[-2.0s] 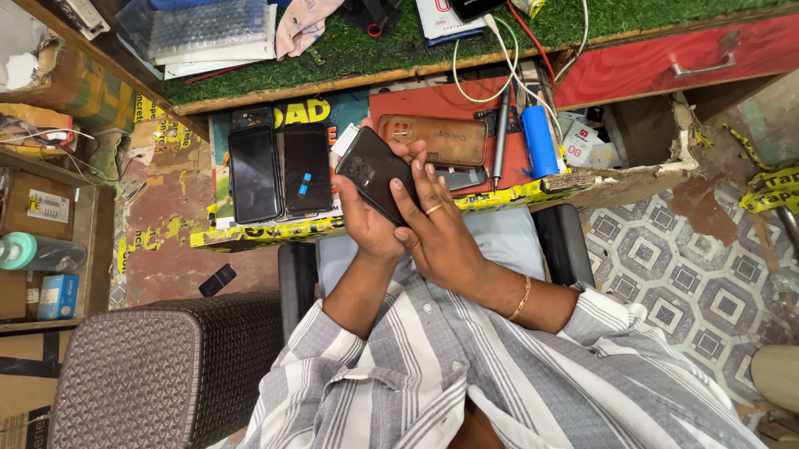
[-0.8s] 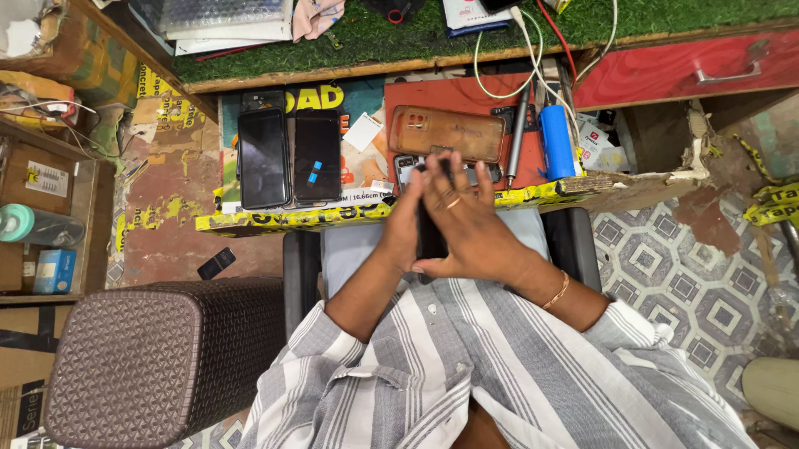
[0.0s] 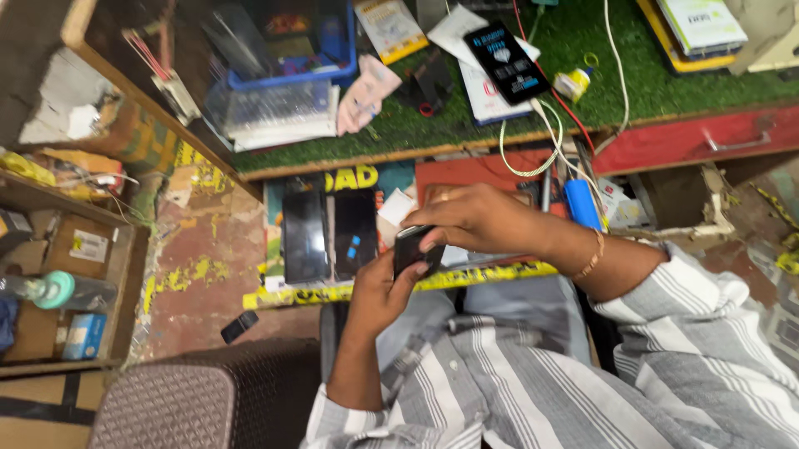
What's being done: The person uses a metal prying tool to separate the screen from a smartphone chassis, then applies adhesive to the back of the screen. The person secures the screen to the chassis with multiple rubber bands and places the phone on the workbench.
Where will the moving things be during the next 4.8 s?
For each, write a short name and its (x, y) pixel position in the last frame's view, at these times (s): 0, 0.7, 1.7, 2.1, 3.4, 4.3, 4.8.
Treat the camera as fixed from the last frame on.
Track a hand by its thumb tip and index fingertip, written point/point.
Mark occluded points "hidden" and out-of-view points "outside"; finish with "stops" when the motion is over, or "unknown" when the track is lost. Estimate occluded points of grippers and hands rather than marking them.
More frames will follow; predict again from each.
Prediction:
black smartphone with printed screen film: (417, 252) (379, 216) (378, 221) (376, 219) (345, 262) (386, 264) (406, 267)
bunch of colored rubber bands: hidden hidden hidden outside (402, 208) hidden hidden
yellow-green rubber band: hidden hidden hidden hidden hidden (397, 269) (420, 291)
left hand: (421, 266)/(416, 250) (378, 221)/(386, 214) (377, 225)/(386, 218) (372, 224)/(381, 217) (348, 264)/(344, 252) (391, 264)/(390, 257) (413, 278)/(411, 268)
right hand: (426, 241)/(412, 221) (266, 21)/(262, 18) (273, 22)/(263, 22) outside (407, 238)/(401, 233) (404, 276)/(403, 274) (430, 318)/(404, 274)

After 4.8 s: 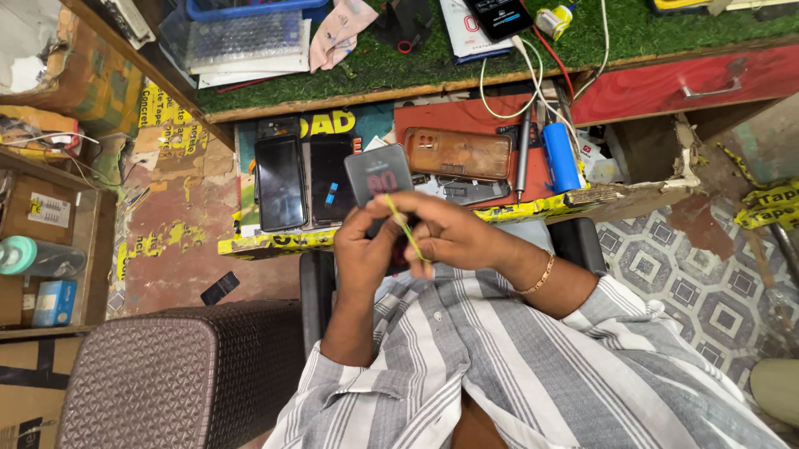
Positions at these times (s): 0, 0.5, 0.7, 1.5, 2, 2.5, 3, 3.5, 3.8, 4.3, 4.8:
black smartphone with printed screen film: (387, 203) (409, 213) (394, 215) (300, 204) (336, 204) (365, 225) (469, 246) (490, 246) (505, 239) (508, 240) (446, 232)
yellow-green rubber band: (402, 224) (432, 205) (415, 213) (314, 196) (350, 195) (378, 221) (489, 243) (499, 255) (491, 249) (479, 238) (467, 228)
red rubber band: hidden hidden hidden hidden hidden (473, 191) (527, 194) (522, 209) (500, 225) (494, 238) (470, 202)
left hand: (395, 214)/(392, 204) (412, 223)/(391, 190) (397, 224)/(379, 195) (304, 206)/(276, 180) (277, 202)/(337, 169) (315, 200)/(383, 179) (433, 235)/(492, 225) (468, 252)/(506, 227) (485, 249)/(501, 216) (482, 250)/(499, 245) (401, 219)/(471, 204)
right hand: (412, 248)/(385, 206) (424, 240)/(411, 165) (411, 262)/(391, 188) (407, 165)/(404, 159) (380, 170)/(380, 164) (546, 165)/(530, 177) (546, 221)/(518, 178) (517, 236)/(503, 220) (510, 259)/(496, 223) (514, 272)/(495, 230) (624, 182)/(596, 184)

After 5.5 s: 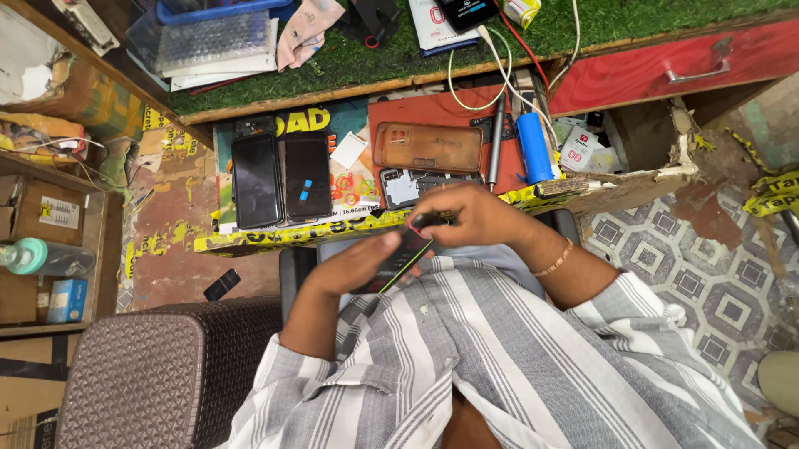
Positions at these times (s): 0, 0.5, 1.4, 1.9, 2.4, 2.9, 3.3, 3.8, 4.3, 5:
black smartphone with printed screen film: (402, 256) (303, 209) (308, 198) (323, 198) (340, 214) (329, 191) (334, 193) (346, 192) (359, 192) (347, 191)
yellow-green rubber band: (406, 266) (307, 226) (300, 205) (307, 208) (325, 219) (316, 199) (321, 203) (333, 200) (345, 200) (334, 198)
red rubber band: (416, 229) (355, 221) (332, 238) (351, 242) (358, 260) (358, 239) (359, 242) (365, 244) (367, 249) (365, 242)
red rubber band: hidden hidden (348, 178) (375, 180) (421, 161) (382, 252) (394, 236) (390, 237) (379, 234) (393, 242)
left hand: (388, 236)/(424, 243) (221, 240)/(271, 184) (266, 197)/(319, 173) (272, 197)/(339, 168) (288, 204)/(364, 180) (277, 187)/(347, 157) (280, 190)/(348, 158) (293, 185)/(362, 158) (307, 188)/(367, 158) (296, 184)/(367, 161)
right hand: (426, 235)/(414, 223) (363, 213)/(355, 210) (351, 178)/(348, 174) (399, 159)/(394, 168) (424, 185)/(398, 150) (387, 264)/(386, 255) (399, 246)/(398, 241) (397, 242)/(395, 235) (385, 241)/(387, 235) (398, 247)/(397, 243)

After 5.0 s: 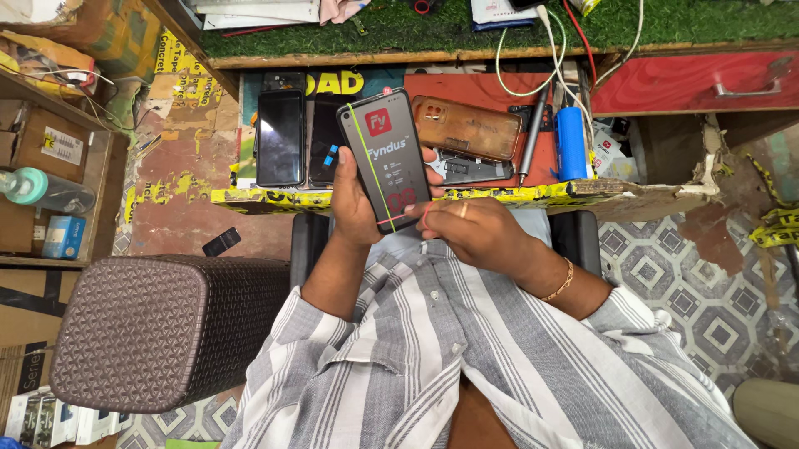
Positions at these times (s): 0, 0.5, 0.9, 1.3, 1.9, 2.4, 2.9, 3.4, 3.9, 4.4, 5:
black smartphone with printed screen film: (386, 161) (407, 170) (415, 176) (424, 180) (420, 178) (415, 177) (411, 175) (404, 170) (452, 224) (439, 192) (432, 209)
yellow-green rubber band: (371, 167) (389, 175) (397, 178) (408, 181) (404, 181) (400, 179) (396, 178) (388, 173) (435, 221) (419, 188) (427, 203)
red rubber band: (397, 217) (416, 223) (421, 228) (426, 232) (423, 229) (420, 228) (417, 228) (413, 223) (420, 258) (429, 245) (409, 241)
red rubber band: (426, 221) (465, 174) (480, 163) (479, 158) (457, 186) (460, 178) (462, 179) (507, 162) (491, 146) (476, 132) (458, 176)
left hand: (335, 147)/(411, 132) (357, 148)/(430, 138) (366, 154)/(444, 152) (378, 159)/(452, 161) (380, 160)/(428, 154) (372, 158)/(434, 159) (368, 157)/(427, 144) (357, 143)/(429, 137) (435, 189)/(473, 219) (389, 162)/(463, 164) (415, 193)/(449, 207)
right hand: (430, 226)/(431, 222) (462, 186)/(463, 179) (483, 173)/(475, 165) (477, 171)/(473, 161) (460, 199)/(460, 193) (464, 190)/(461, 186) (462, 189)/(462, 189) (483, 189)/(489, 152) (489, 238)/(459, 185) (603, 138)/(573, 159) (462, 208)/(434, 163)

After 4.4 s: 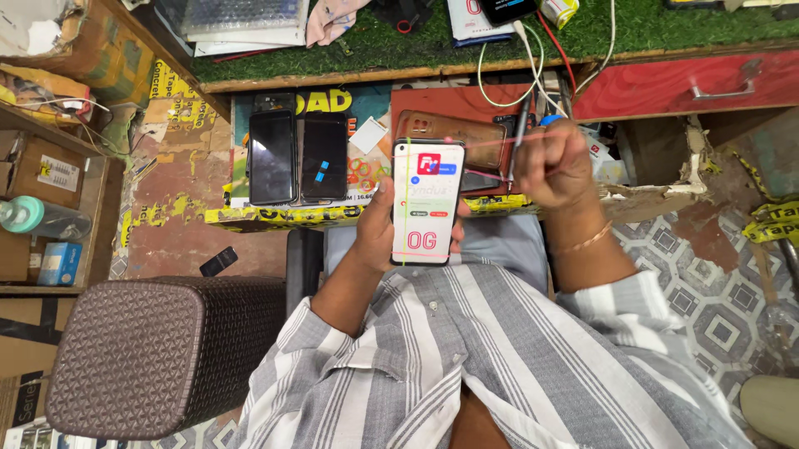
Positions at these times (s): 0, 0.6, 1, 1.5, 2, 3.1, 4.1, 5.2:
black smartphone with printed screen film: (427, 203) (422, 221) (401, 243) (319, 208) (323, 174) (411, 217) (409, 217) (331, 179)
yellow-green rubber band: (407, 201) (417, 214) (400, 239) (306, 211) (314, 179) (408, 215) (397, 215) (319, 188)
red rubber band: (419, 256) (401, 253) (379, 270) (329, 251) (343, 214) (393, 247) (384, 240) (357, 224)
red rubber band: (459, 145) (445, 187) (415, 219) (312, 169) (307, 135) (420, 203) (422, 200) (309, 143)
red rubber band: hidden hidden hidden hidden (355, 154) (409, 208) (417, 206) (318, 154)
left hand: (377, 177)/(449, 175) (404, 206)/(439, 217) (394, 229)/(422, 244) (272, 192)/(334, 176) (281, 165)/(333, 148) (391, 205)/(418, 223) (382, 210)/(412, 222) (280, 173)/(348, 149)
right hand: (582, 145)/(555, 167) (449, 218)/(421, 176) (425, 238)/(401, 219) (362, 166)/(356, 160) (362, 154)/(360, 157) (429, 234)/(400, 189) (432, 222)/(399, 181) (417, 192)/(413, 187)

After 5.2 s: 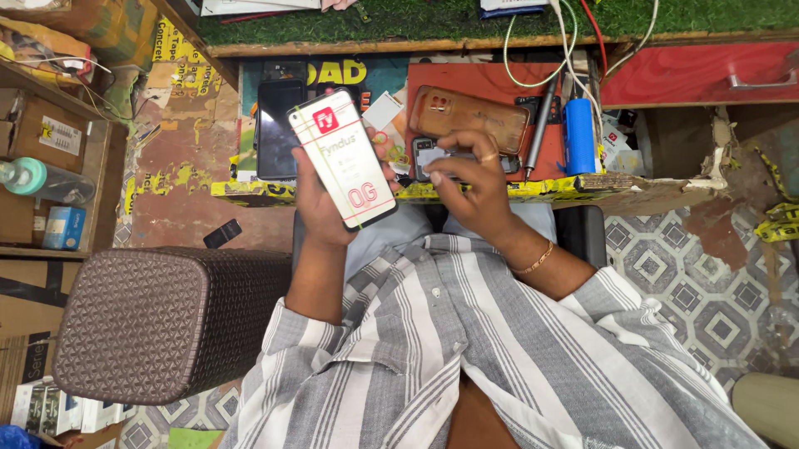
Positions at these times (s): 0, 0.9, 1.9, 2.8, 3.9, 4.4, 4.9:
black smartphone with printed screen film: (343, 160) (319, 164) (335, 162) (402, 180) (402, 169) (457, 222) (445, 236)
yellow-green rubber band: (331, 168) (306, 171) (320, 168) (388, 181) (383, 174) hidden hidden
red rubber band: (368, 208) (344, 211) (361, 206) (396, 226) (416, 218) hidden hidden
red rubber band: (322, 120) (298, 123) (311, 121) (407, 137) (390, 127) hidden hidden
red rubber band: (331, 132) (307, 138) (319, 135) (405, 153) (396, 147) hidden hidden
pinkish-red rubber band: hidden hidden (383, 162) (470, 206) (502, 152) (475, 221) hidden
left hand: (289, 150)/(362, 128) (265, 158)/(331, 130) (289, 163)/(348, 136) (360, 168)/(425, 178) (349, 169)/(428, 153) (418, 230)/(436, 167) (447, 247)/(452, 186)
right hand: (433, 177)/(429, 172) (402, 147)/(397, 138) (381, 150)/(383, 148) (479, 256)/(447, 170) (550, 128)/(477, 117) (480, 254)/(443, 210) (457, 258)/(445, 240)

